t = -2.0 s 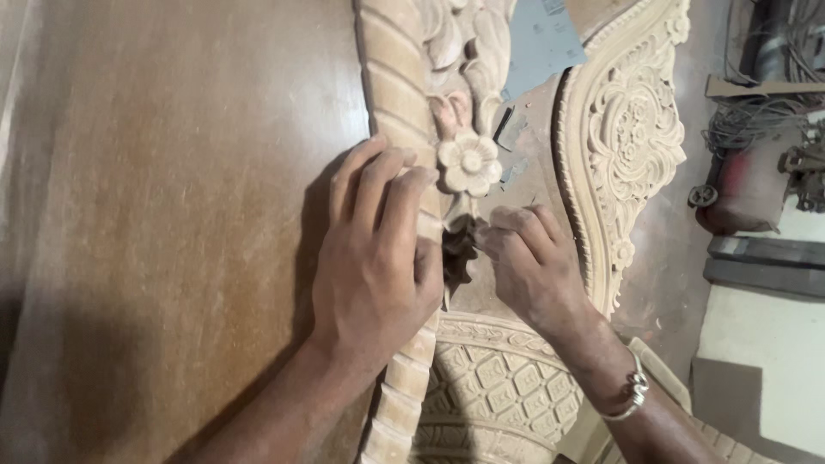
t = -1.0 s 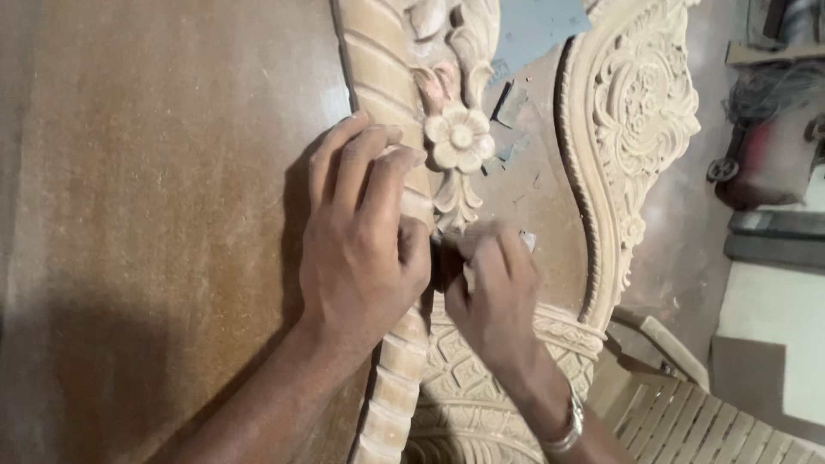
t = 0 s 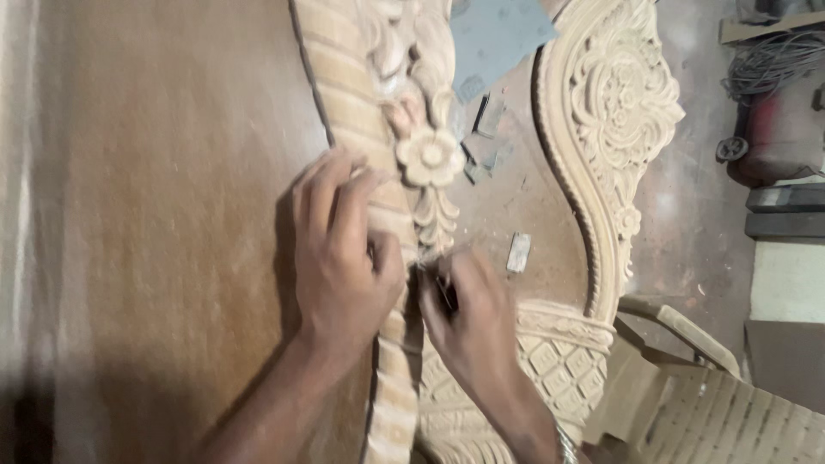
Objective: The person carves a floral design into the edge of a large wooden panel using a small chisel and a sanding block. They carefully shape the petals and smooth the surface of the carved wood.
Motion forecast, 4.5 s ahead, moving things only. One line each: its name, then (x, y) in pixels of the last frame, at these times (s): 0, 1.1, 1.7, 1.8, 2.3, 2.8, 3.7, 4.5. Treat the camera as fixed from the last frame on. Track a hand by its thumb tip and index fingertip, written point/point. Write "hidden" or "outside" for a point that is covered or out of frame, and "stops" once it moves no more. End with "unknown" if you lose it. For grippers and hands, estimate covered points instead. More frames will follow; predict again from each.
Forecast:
small folded piece of sandpaper: (440, 281) (420, 185) (432, 173) (418, 175) (424, 202) (428, 195) (427, 203) (439, 199)
left hand: (373, 219)/(375, 165) (360, 219)/(340, 146) (357, 210)/(323, 138) (356, 218)/(328, 141) (356, 217)/(329, 142) (357, 215)/(332, 146) (370, 211)/(351, 152) (375, 217)/(357, 154)
right hand: (434, 285)/(443, 271) (404, 180)/(418, 176) (406, 144)/(419, 153) (403, 162)/(425, 178) (433, 154)/(437, 168) (420, 199)/(420, 181) (443, 212)/(439, 194) (442, 227)/(428, 209)

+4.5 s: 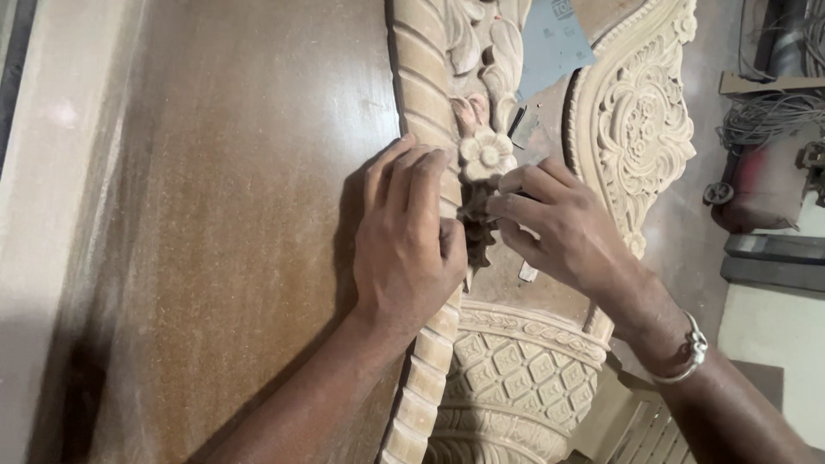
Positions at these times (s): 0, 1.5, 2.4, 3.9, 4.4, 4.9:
small folded piece of sandpaper: (495, 206) (515, 239) (513, 205) (496, 231) (534, 252) (505, 261)
left hand: (437, 216)/(438, 154) (496, 243)/(494, 205) (475, 248)/(479, 227) (447, 235)/(467, 188) (449, 229)/(465, 185) (478, 231)/(478, 169)
right hand: (494, 233)/(485, 215) (510, 256)/(524, 234) (498, 194)/(511, 188) (512, 245)/(518, 230) (513, 252)/(518, 244) (499, 271)/(509, 254)

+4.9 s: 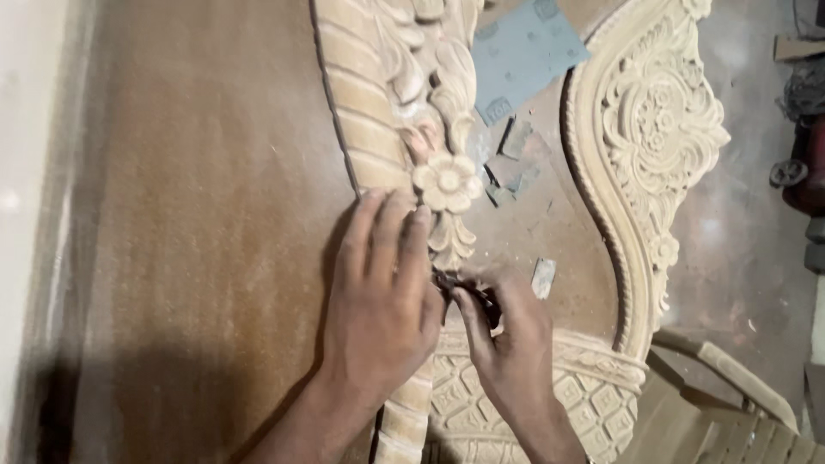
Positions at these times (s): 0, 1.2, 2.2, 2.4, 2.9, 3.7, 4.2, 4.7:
small folded piece of sandpaper: (467, 291) (431, 155) (438, 168) (433, 162) (431, 131) (432, 133) (443, 131) (444, 144)
left hand: (423, 268)/(415, 205) (379, 173)/(376, 113) (382, 177)/(376, 110) (388, 178)/(381, 114) (390, 185)/(387, 122) (395, 191)/(392, 138) (398, 189)/(388, 131) (387, 181)/(387, 126)
right hand: (462, 303)/(470, 285) (455, 194)/(451, 180) (460, 177)/(453, 170) (461, 180)/(448, 165) (450, 178)/(453, 166) (462, 186)/(445, 151) (470, 182)/(451, 147) (462, 184)/(430, 167)

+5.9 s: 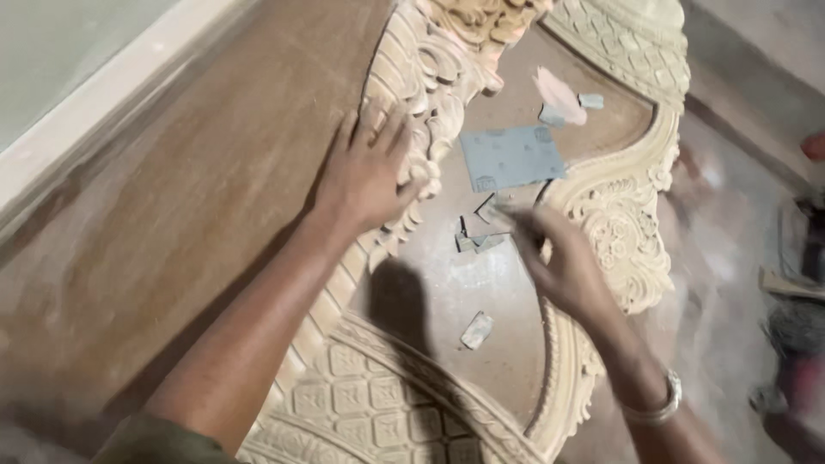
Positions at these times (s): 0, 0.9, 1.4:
small folded piece of sandpaper: (513, 219) (462, 296) (394, 140)
left hand: (419, 180)/(410, 125) (457, 320)/(454, 296) (342, 179)/(318, 150)
right hand: (516, 233)/(505, 211) (489, 292)/(460, 290) (396, 154)/(390, 134)

